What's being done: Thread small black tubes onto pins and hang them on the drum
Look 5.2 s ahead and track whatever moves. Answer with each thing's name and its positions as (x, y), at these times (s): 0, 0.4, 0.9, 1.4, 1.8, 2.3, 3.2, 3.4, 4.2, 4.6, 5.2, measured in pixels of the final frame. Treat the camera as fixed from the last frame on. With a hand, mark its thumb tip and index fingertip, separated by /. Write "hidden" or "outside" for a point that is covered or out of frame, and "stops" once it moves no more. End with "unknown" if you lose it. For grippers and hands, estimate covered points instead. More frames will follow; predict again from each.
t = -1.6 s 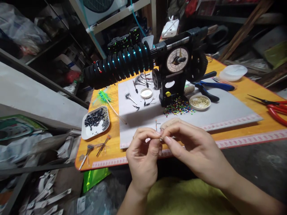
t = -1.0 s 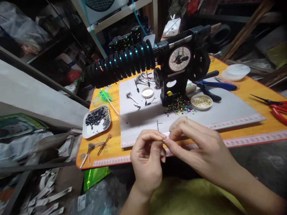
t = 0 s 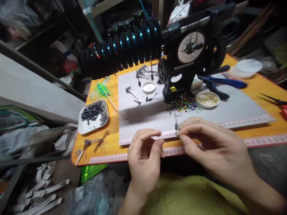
thin line with black tube and pin: (177, 126) (173, 129) (176, 130) (169, 125) (171, 122) (166, 123) (171, 122) (170, 122) (171, 122) (171, 122) (175, 127)
left hand: (163, 139)/(163, 134) (188, 143)/(181, 137) (186, 143)/(184, 141) (167, 139)/(170, 143) (161, 134)/(163, 137) (155, 136)/(157, 137) (154, 136)/(157, 139) (154, 135)/(157, 138) (153, 135)/(157, 139) (154, 135)/(157, 138) (163, 150)/(169, 153)
right hand: (180, 135)/(182, 141) (180, 138)/(182, 143) (183, 141)/(185, 147) (178, 135)/(178, 137) (178, 135)/(175, 134) (171, 137)/(169, 136) (179, 135)/(177, 134) (179, 135)/(177, 134) (181, 137)/(179, 136) (181, 137)/(178, 135) (186, 141)/(184, 143)

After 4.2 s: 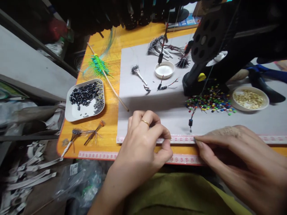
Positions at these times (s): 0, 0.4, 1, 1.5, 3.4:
thin line with black tube and pin: (191, 122) (191, 122) (202, 134) (216, 156) (212, 159)
left hand: (162, 136)/(167, 142) (164, 137)/(168, 141) (178, 161)/(191, 172) (275, 196)/(278, 209) (235, 183)/(247, 193)
right hand: (199, 144)/(198, 142) (199, 143)/(197, 141) (215, 156)/(214, 159) (240, 202)/(223, 198) outside/(255, 186)

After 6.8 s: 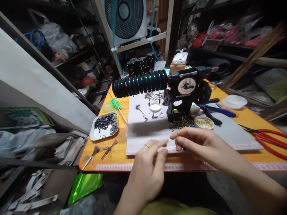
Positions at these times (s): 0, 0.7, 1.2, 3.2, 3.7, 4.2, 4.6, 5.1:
thin line with black tube and pin: (183, 148) (166, 144) (157, 143) hidden hidden hidden hidden hidden
small metal swivel with thin line: hidden hidden hidden hidden hidden hidden (147, 157) (157, 165)
left hand: (166, 148)/(174, 143) (165, 124)/(163, 130) (162, 130)/(161, 135) (166, 174)/(168, 184) (99, 140)/(105, 140) (98, 134)/(98, 136) (151, 160)/(148, 160) (156, 163)/(149, 156)
right hand: (174, 139)/(171, 141) (172, 136)/(169, 140) (168, 113)/(165, 113) (146, 123)/(126, 117) unknown

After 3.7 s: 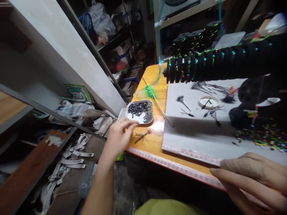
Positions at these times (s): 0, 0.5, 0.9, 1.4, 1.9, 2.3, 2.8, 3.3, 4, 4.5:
small metal swivel with thin line: hidden hidden (210, 167) (227, 185) (229, 187) (226, 184) (237, 188) hidden hidden hidden
left hand: (135, 125)/(140, 126) (132, 119)/(132, 120) (217, 174)/(212, 173) (231, 183)/(214, 168) (236, 186)/(216, 170) (238, 189)/(218, 171) (217, 188)/(261, 190) (243, 195)/(253, 202) (221, 179)/(227, 185) outside/(265, 192)

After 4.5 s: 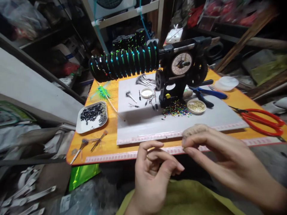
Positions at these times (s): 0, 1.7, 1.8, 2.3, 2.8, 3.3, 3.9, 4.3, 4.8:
small metal swivel with thin line: hidden hidden hidden (172, 144) (170, 137) (174, 132) (183, 123) (175, 113) (171, 114)
left hand: (174, 160)/(164, 148) (170, 152)/(174, 153) (167, 145)/(172, 146) (172, 145)/(161, 136) (171, 148)/(168, 132) (158, 133)/(168, 133) (182, 125)/(194, 107) (168, 121)/(174, 124) (158, 120)/(161, 124)
right hand: (188, 148)/(186, 151) (194, 178)/(189, 185) (191, 169)/(190, 176) (175, 143)/(182, 145) (169, 140)/(179, 138) (181, 133)/(178, 128) (186, 130)/(192, 123) (177, 119)/(185, 109) (177, 121)/(169, 118)

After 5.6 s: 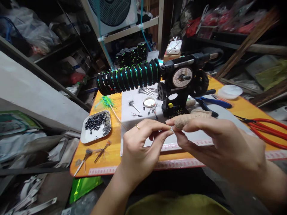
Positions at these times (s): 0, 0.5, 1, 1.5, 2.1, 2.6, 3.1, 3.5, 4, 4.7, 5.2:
small metal swivel with thin line: (172, 129) (167, 126) (167, 126) (164, 127) (166, 131) (168, 133) (164, 136) (165, 137) (167, 139) (169, 137) (164, 136)
left hand: (172, 130)/(175, 133) (167, 128)/(167, 132) (165, 129)/(166, 129) (159, 131)/(161, 132) (166, 132)/(165, 133) (162, 138)/(166, 137) (158, 133)/(163, 137) (162, 134)/(166, 140) (164, 134)/(168, 141) (157, 147)/(170, 141) (153, 138)/(155, 141)
right hand: (177, 133)/(176, 134) (172, 129)/(167, 126) (171, 129)/(170, 138) (167, 127)/(163, 128) (172, 131)/(170, 133) (172, 134)/(172, 138) (168, 136)/(165, 141) (168, 136)/(164, 140) (176, 137)/(166, 138) (171, 139)/(170, 143) (168, 137)/(167, 140)

